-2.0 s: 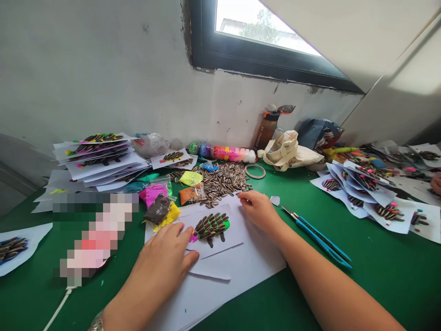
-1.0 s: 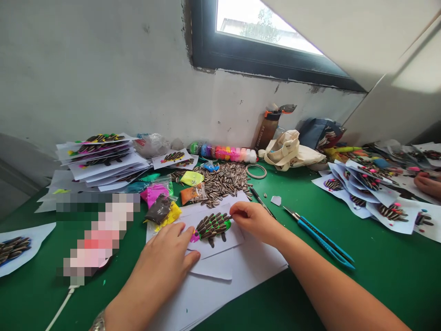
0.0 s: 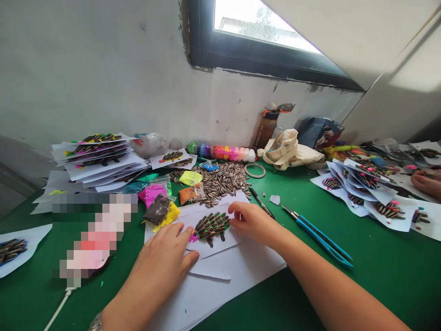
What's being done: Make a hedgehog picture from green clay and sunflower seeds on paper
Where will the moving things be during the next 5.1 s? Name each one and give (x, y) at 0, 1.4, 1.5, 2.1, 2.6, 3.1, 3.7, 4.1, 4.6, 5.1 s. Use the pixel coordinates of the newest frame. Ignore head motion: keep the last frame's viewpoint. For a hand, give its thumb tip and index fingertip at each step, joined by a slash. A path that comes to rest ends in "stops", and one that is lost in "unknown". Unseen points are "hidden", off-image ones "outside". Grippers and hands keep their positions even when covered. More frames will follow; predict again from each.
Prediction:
left hand: (191, 249)/(193, 231) (191, 251)/(193, 231) (192, 250)/(193, 232) (181, 232)/(182, 219) (178, 235)/(186, 230) (180, 252)/(186, 260) (185, 239)/(191, 239) (191, 234)/(195, 239) (190, 232)/(196, 234) (192, 232)/(199, 236)
right hand: (234, 221)/(228, 218) (240, 216)/(233, 221) (240, 212)/(236, 218) (237, 210)/(235, 216) stops

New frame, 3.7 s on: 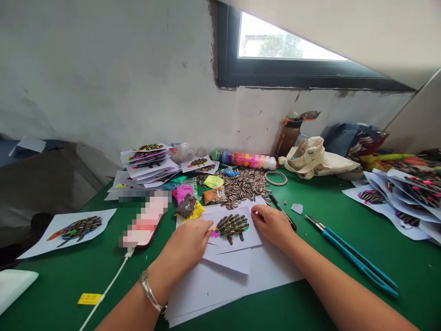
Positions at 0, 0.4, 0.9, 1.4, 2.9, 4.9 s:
left hand: (209, 231)/(213, 232) (213, 228)/(217, 233) (213, 226)/(218, 229) (215, 226)/(220, 231) (207, 227)/(216, 230) (193, 208)/(199, 203)
right hand: (255, 213)/(252, 215) (255, 213)/(251, 214) (255, 213)/(251, 214) (255, 213)/(250, 214) (255, 214)/(251, 215) (203, 168)/(205, 169)

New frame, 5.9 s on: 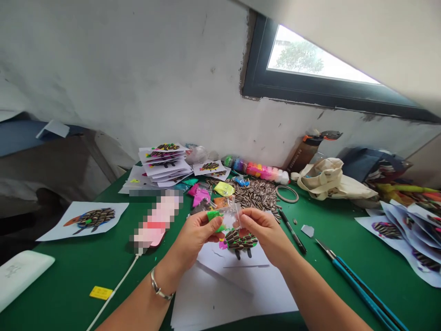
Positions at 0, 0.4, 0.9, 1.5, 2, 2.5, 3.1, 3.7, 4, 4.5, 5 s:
light yellow clay bag: (224, 188) (224, 188) (220, 188) (238, 179) (239, 229) (230, 241) (228, 241) (225, 237) (226, 238) (226, 239) (227, 242)
green clay bag: (221, 219) (219, 221) (200, 205) (204, 207) (202, 215) (196, 222) stops
left hand: (224, 218)/(225, 218) (224, 216)/(225, 222) (205, 201)/(204, 203) (208, 209)/(198, 198) (204, 218)/(203, 204) (234, 229)/(234, 239) (228, 223)/(230, 234) (230, 227)/(226, 229) (228, 227)/(225, 229) (230, 229)/(224, 230) (231, 233)/(228, 233)
right hand: (240, 216)/(236, 221) (234, 219)/(235, 227) (223, 189)/(224, 188) (241, 175)/(239, 170) (241, 219)/(236, 217) (234, 229)/(232, 216) (238, 233)/(235, 235) (234, 241)/(231, 247) (236, 243)/(229, 242) (234, 247)/(229, 227) (235, 243)/(231, 232)

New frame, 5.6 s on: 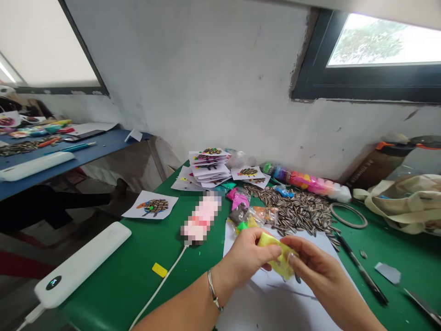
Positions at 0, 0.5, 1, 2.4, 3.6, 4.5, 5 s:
light yellow clay bag: (277, 256) (277, 255) (277, 254) (267, 239) (255, 215) (250, 209) (250, 209)
small yellow clay piece: hidden hidden hidden (289, 247) (303, 241) (295, 236) (290, 245)
left hand: (283, 251)/(277, 248) (285, 253)/(280, 251) (280, 249)/(278, 250) (273, 229)/(268, 231) (254, 222)/(248, 198) (267, 226)/(270, 218) (292, 248)/(296, 241)
right hand: (286, 254)/(280, 245) (290, 257)/(284, 249) (289, 257)/(281, 246) (295, 240)/(286, 239) (302, 239)/(296, 237) (297, 235)/(294, 244) (290, 244)/(287, 245)

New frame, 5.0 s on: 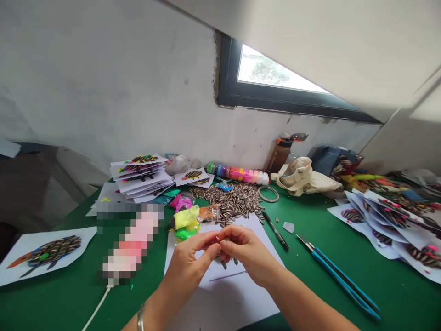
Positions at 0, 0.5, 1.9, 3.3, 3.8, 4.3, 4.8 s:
small yellow clay piece: (220, 243) (218, 241) (218, 245) (221, 246) (221, 243) (221, 244) (229, 237)
left hand: (221, 244)/(226, 236) (221, 241)/(224, 240) (220, 242)/(219, 253) (223, 247)/(221, 249) (220, 243)/(213, 256) (217, 239)/(212, 255) (216, 238)/(210, 252)
right hand: (218, 242)/(220, 243) (216, 246)/(212, 248) (221, 246)/(217, 254) (224, 247)/(215, 252) (223, 246)/(226, 249) (225, 242)/(233, 259) (231, 235)/(233, 241)

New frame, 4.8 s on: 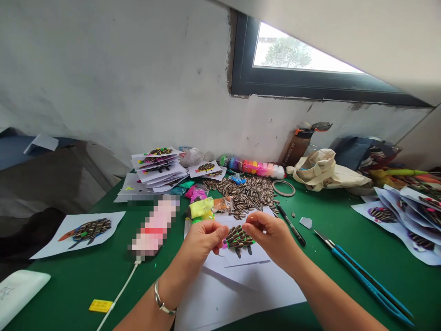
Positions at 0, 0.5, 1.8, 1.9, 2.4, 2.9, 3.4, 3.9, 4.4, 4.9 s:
small yellow clay piece: (243, 226) (245, 222) (245, 222) (244, 217) (249, 218) (251, 220) (254, 222) (251, 224) stops
left hand: (230, 227)/(225, 239) (230, 224)/(225, 238) (230, 224)/(224, 238) (231, 225)/(226, 231) stops
right hand: (246, 224)/(247, 231) (246, 221)/(248, 227) (246, 221)/(248, 229) (247, 220)/(243, 223) (254, 222)/(247, 222) (255, 224)/(249, 229) (256, 224)/(250, 226) (254, 226)/(248, 229) (254, 228)/(247, 231) (259, 228)/(249, 227)

